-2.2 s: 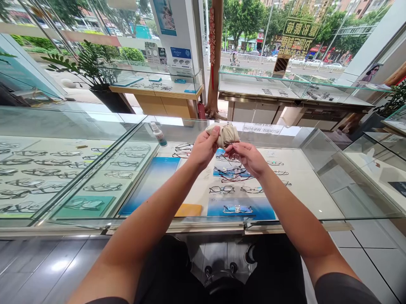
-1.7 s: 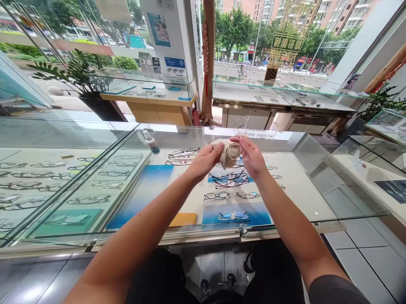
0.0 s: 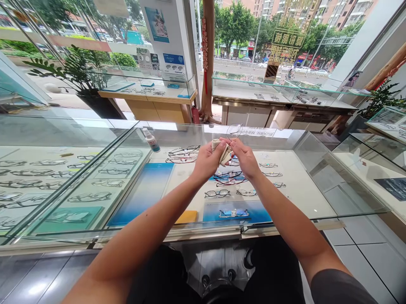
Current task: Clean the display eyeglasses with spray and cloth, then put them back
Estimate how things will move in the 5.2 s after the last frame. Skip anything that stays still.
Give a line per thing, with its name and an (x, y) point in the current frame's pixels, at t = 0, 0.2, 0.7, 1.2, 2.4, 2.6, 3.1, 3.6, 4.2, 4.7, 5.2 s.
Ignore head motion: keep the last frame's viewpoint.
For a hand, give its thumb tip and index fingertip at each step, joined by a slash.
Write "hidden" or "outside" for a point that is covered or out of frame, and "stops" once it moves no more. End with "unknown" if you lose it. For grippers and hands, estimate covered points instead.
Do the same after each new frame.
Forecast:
beige cleaning cloth: (224, 153) (227, 153) (221, 147) (224, 151) (223, 153) (225, 153) (217, 142) (225, 144) (223, 146) (221, 143) (207, 153)
black thin-framed eyeglasses: (231, 142) (231, 142) (231, 141) (231, 141) (229, 143) (232, 142) (245, 135) (241, 137) (249, 135) (237, 140) (244, 135)
left hand: (229, 141)/(230, 147) (231, 144)/(231, 152) (235, 147)/(231, 146) (231, 148)/(229, 156) (228, 139)/(228, 153) (228, 141)/(230, 153) (222, 140)/(218, 138) (231, 148)/(232, 150) (226, 144)/(225, 148) (230, 144)/(228, 151) (208, 146)/(207, 149)
right hand: (230, 142)/(221, 147) (232, 141)/(223, 141) (231, 141)/(219, 139) (231, 142)/(222, 141) (229, 143)/(218, 145) (231, 142)/(222, 144) (235, 140)/(228, 142) (229, 146)/(225, 141) (239, 139)/(232, 136) (230, 147)/(229, 154) (244, 137)/(236, 141)

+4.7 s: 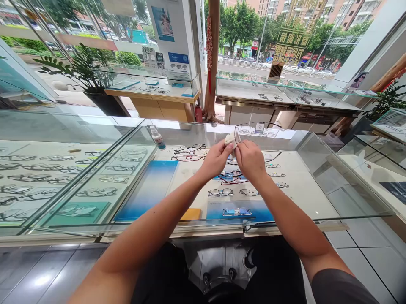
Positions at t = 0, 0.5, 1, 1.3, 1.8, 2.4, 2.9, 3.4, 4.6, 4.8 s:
beige cleaning cloth: (230, 142) (216, 151) (203, 183) stops
black thin-framed eyeglasses: (242, 139) (250, 135) (248, 135) (247, 135) (247, 135) (246, 135) (244, 136) (230, 144) (221, 150) (222, 149)
left hand: (236, 143)/(234, 150) (214, 144)/(213, 147) (207, 173)/(206, 173) (230, 175)/(224, 166) (221, 179)/(213, 175) (224, 177)/(216, 171) (239, 156)/(243, 154) (231, 144)/(228, 144) (219, 142)/(216, 135) (216, 142)/(218, 138)
right hand: (235, 147)/(233, 153) (250, 136)/(242, 140) (248, 138)/(240, 143) (247, 138)/(239, 143) (246, 139)/(239, 143) (245, 139)/(238, 142) (244, 144)/(234, 150) (237, 148)/(229, 150) (228, 156)/(221, 158) (227, 158)/(221, 161)

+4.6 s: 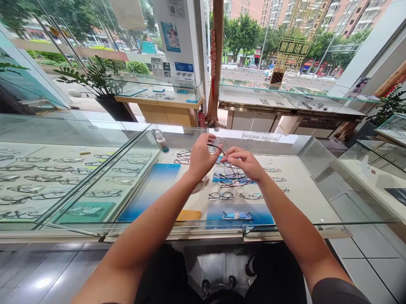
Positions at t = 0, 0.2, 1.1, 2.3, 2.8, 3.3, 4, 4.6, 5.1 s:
black thin-framed eyeglasses: (221, 154) (222, 153) (232, 150) (228, 137) stops
left hand: (220, 146)/(216, 139) (216, 146)/(218, 142) (221, 145)/(219, 142) (223, 139)/(211, 129) (223, 140)/(210, 127) (222, 139)/(212, 131) stops
right hand: (227, 159)/(220, 161) (226, 162)/(221, 164) (235, 151)/(230, 154) (242, 144)/(246, 129) (240, 143)/(244, 133) stops

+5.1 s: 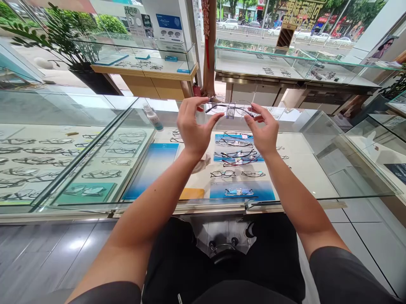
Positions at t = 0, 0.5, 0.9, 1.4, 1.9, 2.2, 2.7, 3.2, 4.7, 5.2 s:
black thin-framed eyeglasses: (230, 109) (232, 111) (231, 110) (229, 110) (244, 123) (242, 116) (231, 118) (185, 142) (181, 146) (181, 146)
red round-framed eyeglasses: (177, 134) (177, 134) (177, 134) (177, 134) (177, 134) (177, 134) (177, 134) (177, 134) (194, 132) (235, 112)
left hand: (224, 113)/(209, 101) (223, 112)/(212, 104) (223, 112)/(210, 103) (221, 110)/(209, 102) (233, 126)/(221, 108) (226, 114)/(219, 111) (227, 120)/(223, 124) (183, 141)/(184, 142) (184, 133)/(186, 135) (231, 116)/(225, 121)
right hand: (245, 116)/(248, 104) (246, 114)/(250, 104) (246, 115)/(250, 103) (254, 110)/(247, 106) (244, 123)/(250, 134) (241, 121)/(243, 126) (230, 129)/(229, 129) (241, 128)/(238, 125) (244, 124)/(242, 122) (236, 122)/(234, 121)

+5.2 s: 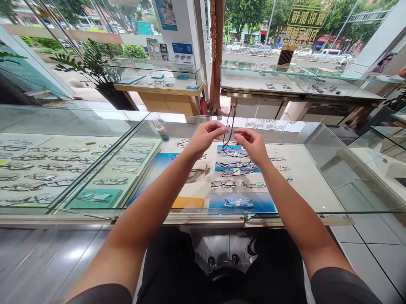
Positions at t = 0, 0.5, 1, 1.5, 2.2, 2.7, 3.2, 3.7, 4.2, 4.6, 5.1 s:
red round-framed eyeglasses: (229, 127) (229, 133) (227, 135) (224, 132) (229, 132) (216, 131) (224, 131) (234, 128) (237, 129) (239, 128) (240, 126)
small spray bottle: (162, 131) (162, 131) (162, 131) (162, 131) (162, 131) (162, 131) (162, 131) (162, 131) (171, 128) (179, 126) (188, 123)
left hand: (229, 130)/(224, 133) (230, 138)/(227, 141) (229, 135)/(225, 138) (224, 135)/(218, 137) (228, 137)/(223, 138) (218, 125)/(213, 128) (229, 133)/(223, 136) (223, 133)/(223, 129) (165, 122)/(157, 107) unknown
right hand: (234, 135)/(233, 134) (231, 140)/(233, 138) (233, 138)/(236, 140) (253, 126)/(254, 129) (236, 139)/(231, 132) (236, 139)/(238, 139) (225, 145)/(226, 135) (229, 142)/(229, 134) (234, 140)/(234, 133) (236, 137)/(235, 132) (237, 134)/(235, 130)

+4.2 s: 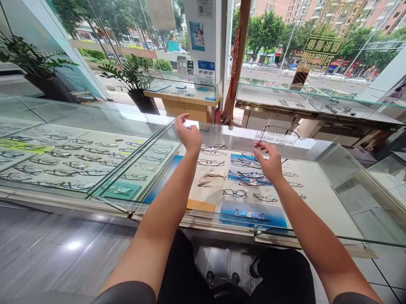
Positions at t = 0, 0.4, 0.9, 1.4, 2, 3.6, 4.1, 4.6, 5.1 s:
beige cleaning cloth: (210, 180) (210, 180) (210, 180) (210, 180) (210, 180) (210, 180) (210, 180) (211, 179) (237, 152)
red round-framed eyeglasses: (263, 141) (264, 140) (265, 139) (258, 144) (251, 146) (265, 140) stops
small spray bottle: (198, 134) (206, 133) (216, 131) (234, 143) (236, 143) hidden (187, 135) stops
right hand: (254, 150)/(254, 144) (256, 148)/(255, 143) (258, 146)/(256, 142) (256, 147)/(250, 147) (254, 149)/(247, 150) (266, 140)/(259, 142) stops

